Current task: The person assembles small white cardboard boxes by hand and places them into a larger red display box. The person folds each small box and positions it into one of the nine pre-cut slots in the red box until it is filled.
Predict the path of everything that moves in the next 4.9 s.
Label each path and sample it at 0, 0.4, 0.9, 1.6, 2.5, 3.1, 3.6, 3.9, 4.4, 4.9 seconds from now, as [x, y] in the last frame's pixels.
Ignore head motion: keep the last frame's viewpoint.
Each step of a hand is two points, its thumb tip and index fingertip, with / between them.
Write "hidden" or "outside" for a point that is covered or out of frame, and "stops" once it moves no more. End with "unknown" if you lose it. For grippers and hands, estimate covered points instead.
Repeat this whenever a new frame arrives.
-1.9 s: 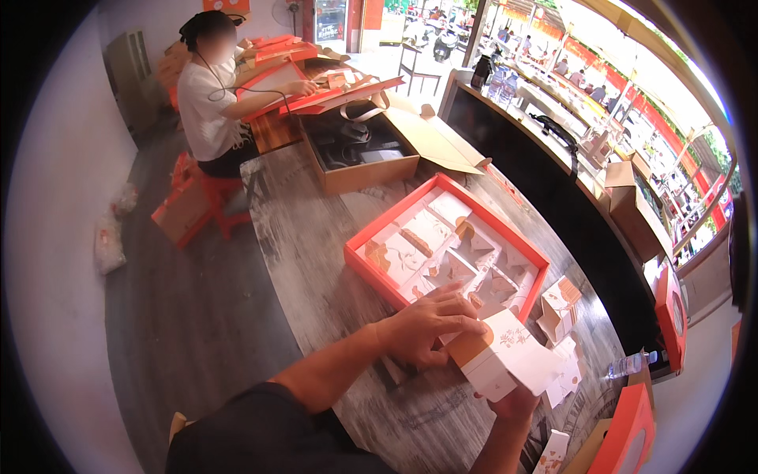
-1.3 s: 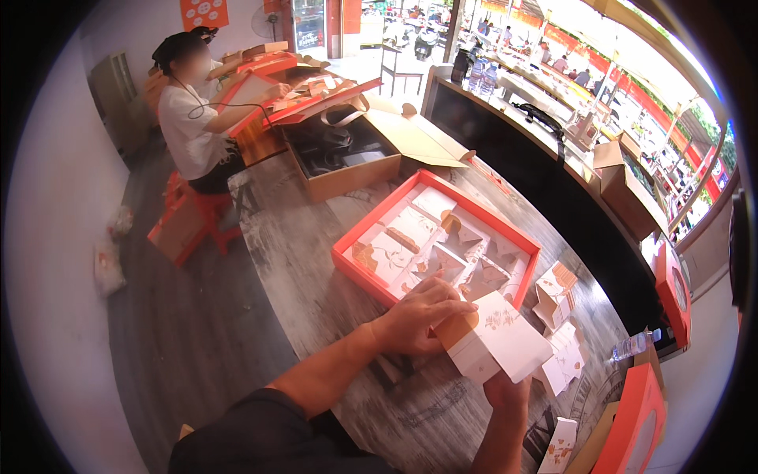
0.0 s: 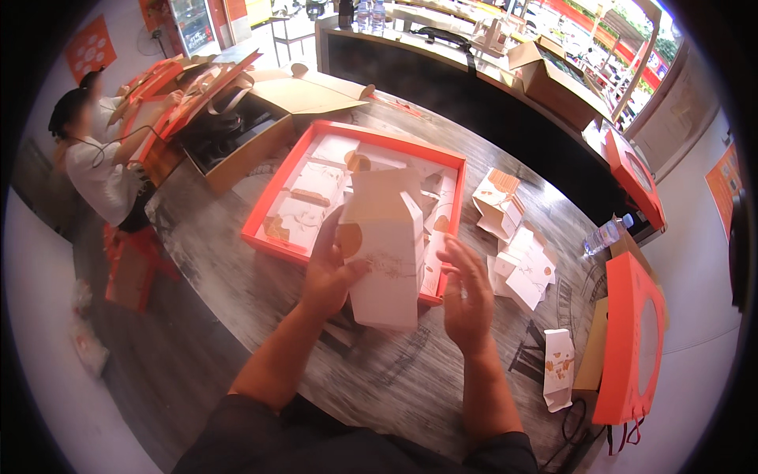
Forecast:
small white box with gold circle and floral print: [381, 251] [405, 294] [404, 309] [401, 307] [388, 312] [391, 315] [417, 315] [427, 318] [415, 263] [407, 283]
left hand: [362, 265]/[351, 207] [391, 295]/[389, 252] [391, 281]/[390, 266] [395, 279]/[401, 250] [376, 267]/[390, 257] [391, 282]/[398, 269] [391, 280]/[407, 258] [401, 316]/[419, 278] [391, 292]/[390, 249] [380, 290]/[387, 244]
right hand: [443, 278]/[449, 241] [433, 292]/[440, 253] [428, 293]/[435, 277] [430, 288]/[436, 274] [412, 297]/[418, 283] [413, 297]/[416, 286] [449, 274]/[439, 272] [450, 271]/[436, 271] [433, 295]/[462, 241] [423, 293]/[433, 256]

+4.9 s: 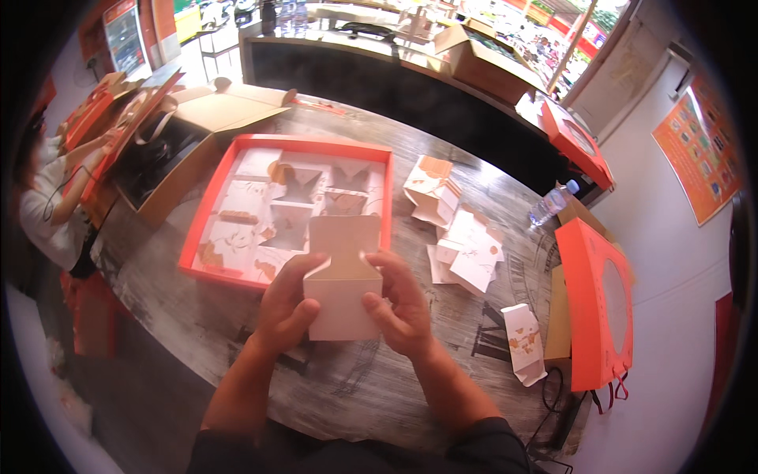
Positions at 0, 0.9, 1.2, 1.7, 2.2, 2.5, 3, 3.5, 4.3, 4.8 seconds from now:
small white box with gold circle and floral print: [343, 290] [341, 303] [341, 299] [339, 301] [333, 299] [331, 297] [342, 307] [327, 278] [347, 267] [357, 269]
left hand: [316, 303]/[318, 253] [313, 288]/[310, 272] [318, 288]/[316, 252] [322, 294]/[318, 260] [317, 294]/[321, 264] [305, 277]/[313, 255] [318, 286]/[330, 269] [277, 280]/[314, 246] [350, 304]/[327, 258] [360, 302]/[332, 277]
right hand: [363, 298]/[366, 258] [358, 299]/[362, 279] [358, 299]/[370, 276] [362, 302]/[368, 291] [356, 305]/[359, 296] [349, 308]/[353, 279] [360, 299]/[364, 269] [365, 297]/[374, 238] [366, 291]/[379, 258] [370, 300]/[390, 263]

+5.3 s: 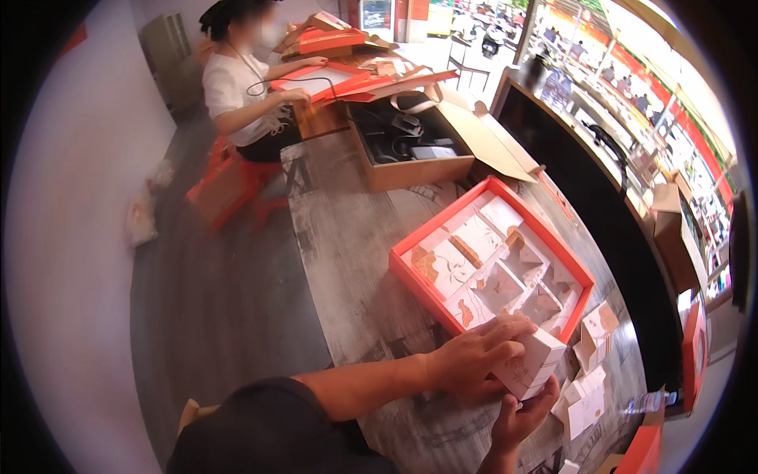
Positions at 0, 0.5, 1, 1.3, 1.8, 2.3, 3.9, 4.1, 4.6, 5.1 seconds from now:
small white box with gold circle and floral print: [529, 361] [527, 360] [523, 340] [523, 334] [521, 324] [522, 326] [528, 266] [521, 268] [518, 263] [519, 257]
left hand: [511, 382]/[515, 354] [506, 382]/[515, 351] [501, 372]/[509, 328] [503, 367]/[508, 326] [506, 362]/[505, 318] [507, 366]/[504, 316] [511, 275]/[549, 254] [506, 272]/[542, 264] [528, 295]/[541, 260] [494, 358]/[518, 331]
right hand: [508, 398]/[548, 371] [502, 388]/[548, 375] [495, 397]/[524, 388] [488, 388]/[504, 378] [479, 380]/[496, 364] [481, 381]/[498, 366] [481, 382]/[498, 362] [479, 382]/[496, 362] [478, 382]/[496, 362] [451, 391]/[458, 390]

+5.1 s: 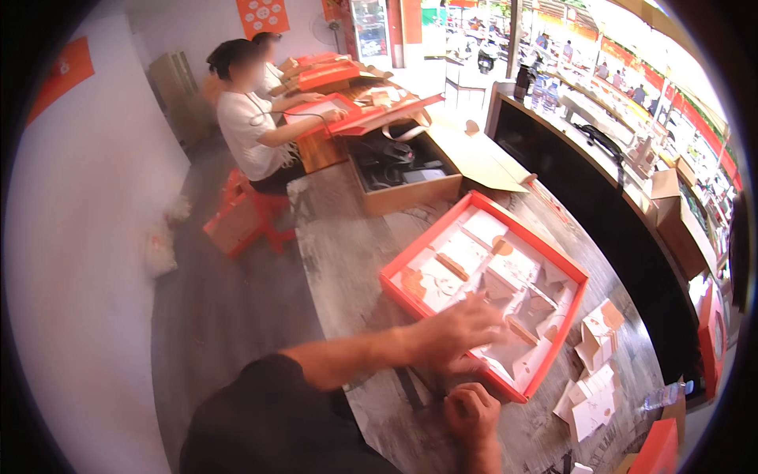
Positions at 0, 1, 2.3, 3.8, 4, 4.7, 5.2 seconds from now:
small white box with scattered gold patches: outside outside outside [583, 455] [552, 318] [482, 366] [481, 386]
left hand: [486, 361]/[507, 333] [459, 353]/[463, 339] [586, 350]/[598, 320] [558, 450]/[602, 423] [523, 371]/[529, 307] [443, 402]/[458, 356] [436, 395]/[454, 340]
right hand: [449, 397]/[454, 395] [441, 399]/[447, 394] [427, 391]/[434, 385] [440, 388]/[445, 382] [472, 388]/[480, 380] [466, 407]/[501, 361] [493, 397]/[531, 358]

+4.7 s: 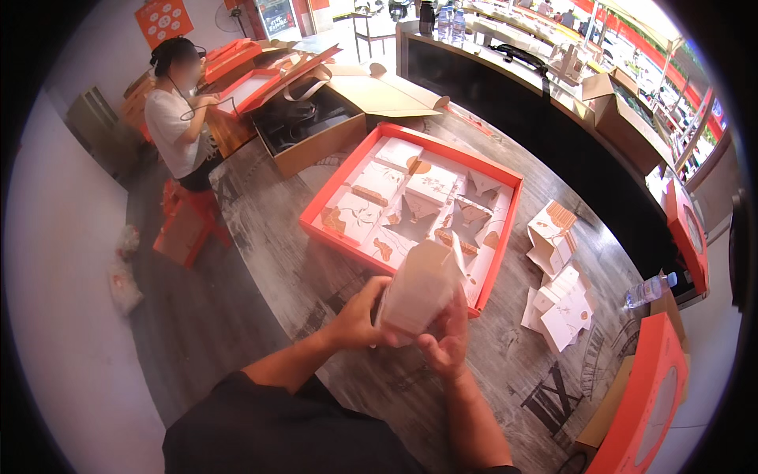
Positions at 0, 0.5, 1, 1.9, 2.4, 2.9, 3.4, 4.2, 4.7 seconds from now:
small white box with scattered gold patches: [420, 290] [423, 311] [449, 307] [429, 321] [424, 323] [422, 324] [417, 327] [450, 329] [448, 285]
left hand: [391, 337]/[399, 288] [380, 331]/[384, 272] [438, 294]/[446, 270] [428, 295]/[433, 274] [428, 298]/[434, 284] [430, 298]/[441, 294] [420, 283]/[431, 284] [415, 312]/[442, 287] [423, 312]/[426, 263]
right hand: [417, 338]/[442, 282] [444, 321]/[475, 272] [477, 311]/[482, 281] [460, 315]/[472, 292] [455, 313]/[458, 304] [458, 310]/[456, 307] [441, 320]/[450, 295] [477, 309]/[472, 292] [475, 329]/[478, 275]

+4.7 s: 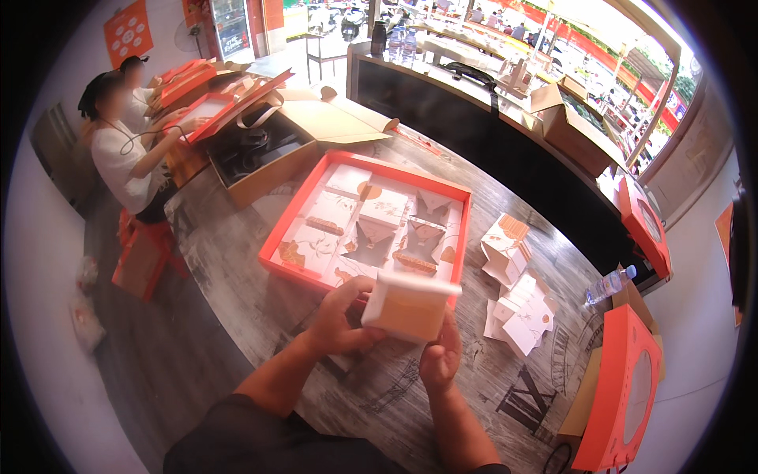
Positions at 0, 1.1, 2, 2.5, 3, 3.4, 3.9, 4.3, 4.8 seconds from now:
small white box with scattered gold patches: [409, 308] [396, 335] [395, 332] [391, 334] [399, 339] [406, 344] [384, 312] [371, 275] [367, 229]
left hand: [387, 335]/[384, 289] [385, 320]/[378, 323] [385, 320]/[391, 296] [382, 319]/[394, 317] [394, 334]/[395, 330] [393, 335]/[406, 321] [361, 337]/[369, 294] [356, 303]/[354, 273] [341, 252]/[338, 235]
right hand: [439, 347]/[437, 295] [413, 337]/[417, 332] [417, 334]/[423, 323] [415, 332]/[414, 326] [425, 336]/[417, 334] [436, 351]/[437, 332] [445, 337]/[447, 315] [403, 330]/[410, 322] [387, 331]/[392, 322]

